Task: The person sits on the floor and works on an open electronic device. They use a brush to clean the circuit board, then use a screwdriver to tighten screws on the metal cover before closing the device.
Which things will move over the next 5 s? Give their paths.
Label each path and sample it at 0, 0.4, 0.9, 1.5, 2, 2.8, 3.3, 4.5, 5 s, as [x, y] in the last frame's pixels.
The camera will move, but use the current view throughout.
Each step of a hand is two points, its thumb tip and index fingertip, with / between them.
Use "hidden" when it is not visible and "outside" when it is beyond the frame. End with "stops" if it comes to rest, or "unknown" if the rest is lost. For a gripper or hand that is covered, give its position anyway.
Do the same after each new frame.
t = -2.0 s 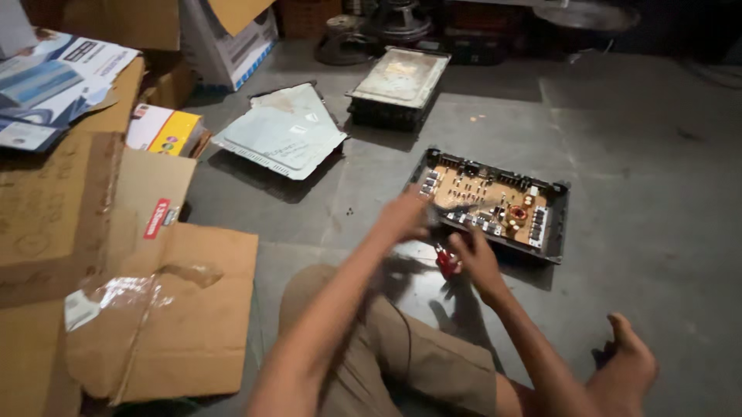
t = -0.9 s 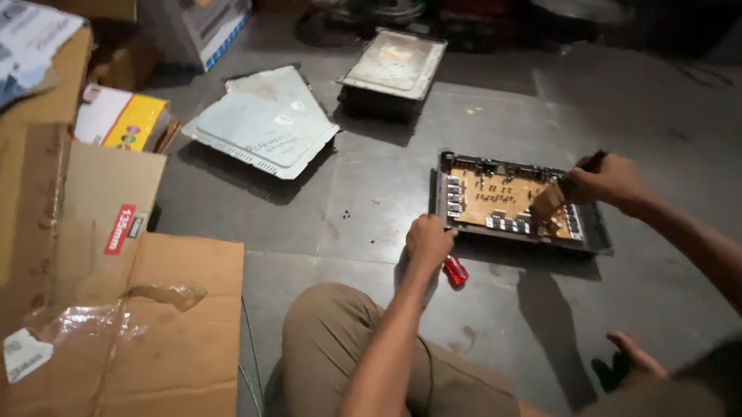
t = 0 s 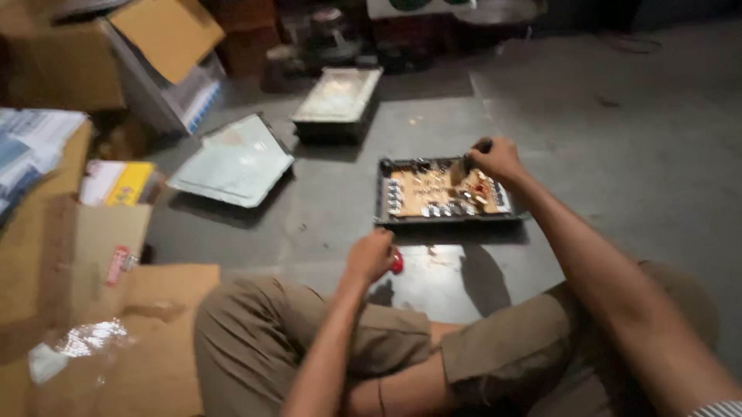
paintbrush with black handle: [467, 163] [454, 206] [505, 178] [424, 185] [428, 167] [483, 165] [488, 178] [506, 175] [502, 176]
left hand: [395, 246]/[390, 243] [412, 259]/[408, 253] [407, 256]/[403, 244] [410, 261]/[406, 233] [409, 255]/[405, 234] [479, 198]/[467, 178] [461, 215]/[456, 204] [468, 220]/[455, 202] [430, 205]/[436, 187]
right hand: [473, 153]/[474, 151] [452, 207]/[453, 201] [494, 162]/[498, 166] [434, 184]/[431, 180] [435, 174]/[432, 166] [479, 167]/[482, 165] [486, 175]/[489, 176] [506, 170]/[510, 161] [500, 175]/[507, 172]

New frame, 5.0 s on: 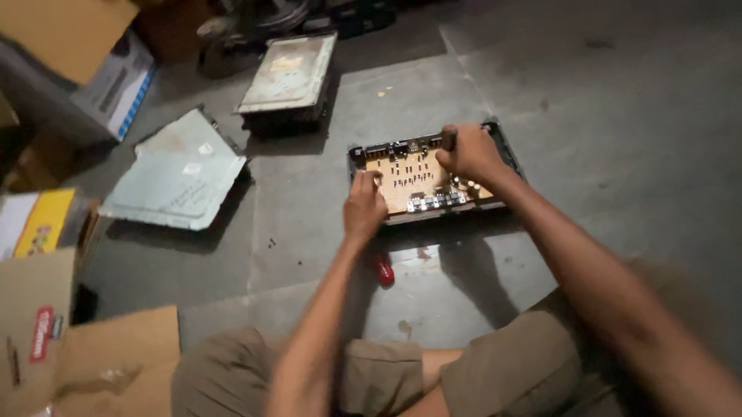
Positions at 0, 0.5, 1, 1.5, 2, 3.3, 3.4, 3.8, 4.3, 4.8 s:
paintbrush with black handle: [446, 154] [440, 160] [444, 152] [443, 156] [416, 164] [440, 155] [422, 147] [492, 112] [500, 145] [498, 143]
stubby red screwdriver: [384, 270] [394, 274] [355, 187] [362, 188] [383, 182] stops
left hand: [380, 194]/[383, 174] [383, 276]/[398, 256] [370, 186]/[362, 191] [376, 189]/[362, 192] [388, 191]/[373, 183] [389, 192]/[384, 172] stops
right hand: [444, 153]/[451, 149] [438, 149]/[441, 149] [441, 147]/[443, 146] [441, 152]/[445, 149] [403, 162]/[405, 157] [431, 154]/[434, 149] [436, 140]/[438, 139] [493, 115]/[489, 112] [490, 140]/[488, 137] [496, 133]/[496, 140]

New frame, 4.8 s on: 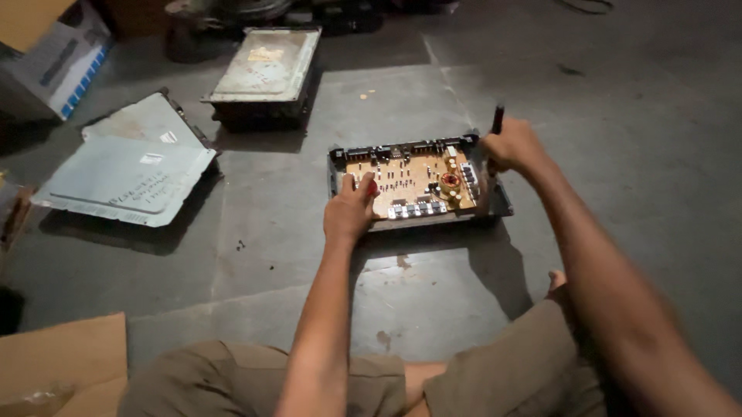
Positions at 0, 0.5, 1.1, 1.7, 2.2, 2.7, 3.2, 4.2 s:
paintbrush with black handle: [490, 156] [471, 168] [435, 180] [390, 179] [387, 184] [390, 188] [398, 154] [459, 130]
stubby red screwdriver: [373, 189] [368, 186] [363, 184] [364, 186] [359, 185] [358, 185] [358, 186] [355, 178]
left hand: [375, 195]/[371, 176] [374, 191]/[364, 177] [368, 186]/[356, 176] [367, 184]/[357, 178] [354, 178]/[351, 173] [351, 175]/[348, 173] [351, 174]/[348, 170] [358, 174]/[355, 175]
right hand: [489, 146]/[488, 153] [460, 152]/[463, 157] [425, 165]/[427, 170] [400, 188]/[408, 184] [384, 188]/[382, 185] [385, 186]/[380, 180] [418, 152]/[415, 155] [463, 114]/[459, 122]

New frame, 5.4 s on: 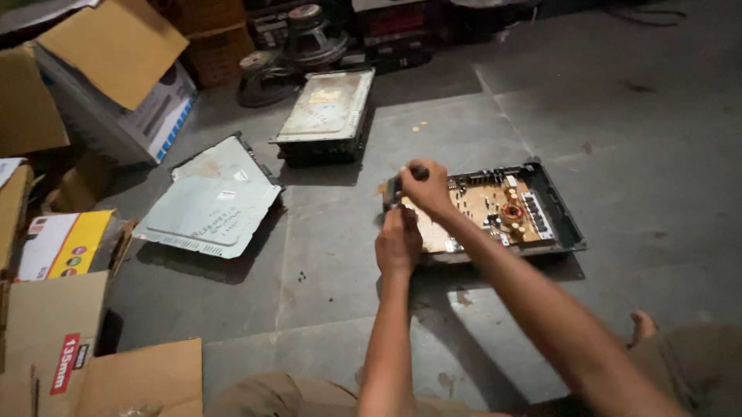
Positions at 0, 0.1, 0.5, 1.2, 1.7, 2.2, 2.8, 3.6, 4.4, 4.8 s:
paintbrush with black handle: [403, 183] [438, 185] [487, 192] [477, 194] [475, 187] [485, 192] [547, 187] [544, 178] [543, 175] [530, 181]
right hand: [406, 172]/[405, 175] [445, 167]/[444, 170] [476, 187]/[475, 186] [475, 185]/[474, 187] [477, 185]/[484, 185] [491, 187]/[476, 179] [539, 195]/[539, 190] [528, 185]/[525, 187] [528, 183]/[523, 173] [531, 212]/[536, 215]

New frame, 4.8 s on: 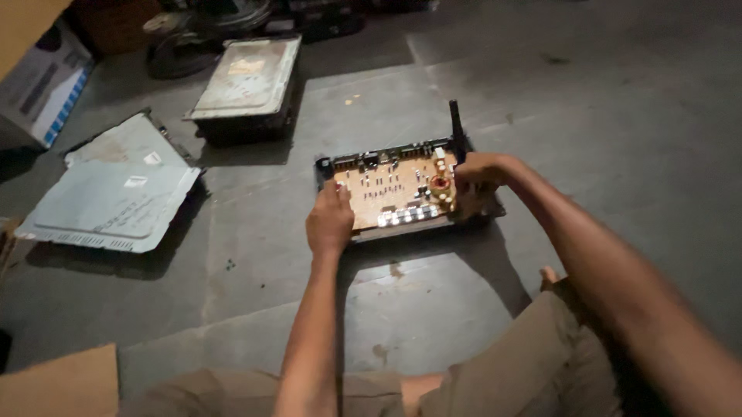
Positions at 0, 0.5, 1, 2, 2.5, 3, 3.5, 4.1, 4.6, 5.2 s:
paintbrush with black handle: [461, 156] [479, 138] [473, 152] [455, 161] [426, 181] [400, 178] [426, 153] [400, 177] [410, 211] [394, 178]
right hand: [463, 187]/[467, 189] [464, 133]/[466, 136] [466, 162]/[466, 156] [435, 166]/[437, 172] [418, 203]/[418, 195] [392, 188]/[386, 182] [415, 178]/[414, 179] [393, 198]/[403, 192] [412, 199]/[416, 188] [384, 191]/[384, 191]

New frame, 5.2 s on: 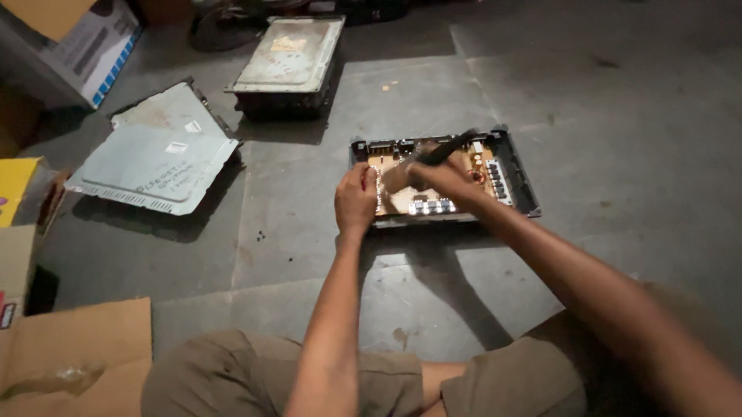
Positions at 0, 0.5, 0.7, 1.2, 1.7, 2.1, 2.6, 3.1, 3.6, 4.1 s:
paintbrush with black handle: [423, 163] [411, 185] [424, 167] [416, 182] [424, 169] [417, 186] [440, 182] [436, 172] [422, 252] [406, 278]
right hand: [412, 175]/[412, 175] [400, 178]/[397, 185] [409, 165]/[407, 163] [398, 178]/[401, 183] [408, 171]/[413, 164] [407, 190]/[409, 197] [439, 191]/[450, 187] [423, 173]/[429, 173] [402, 254]/[423, 253] [389, 282]/[402, 269]

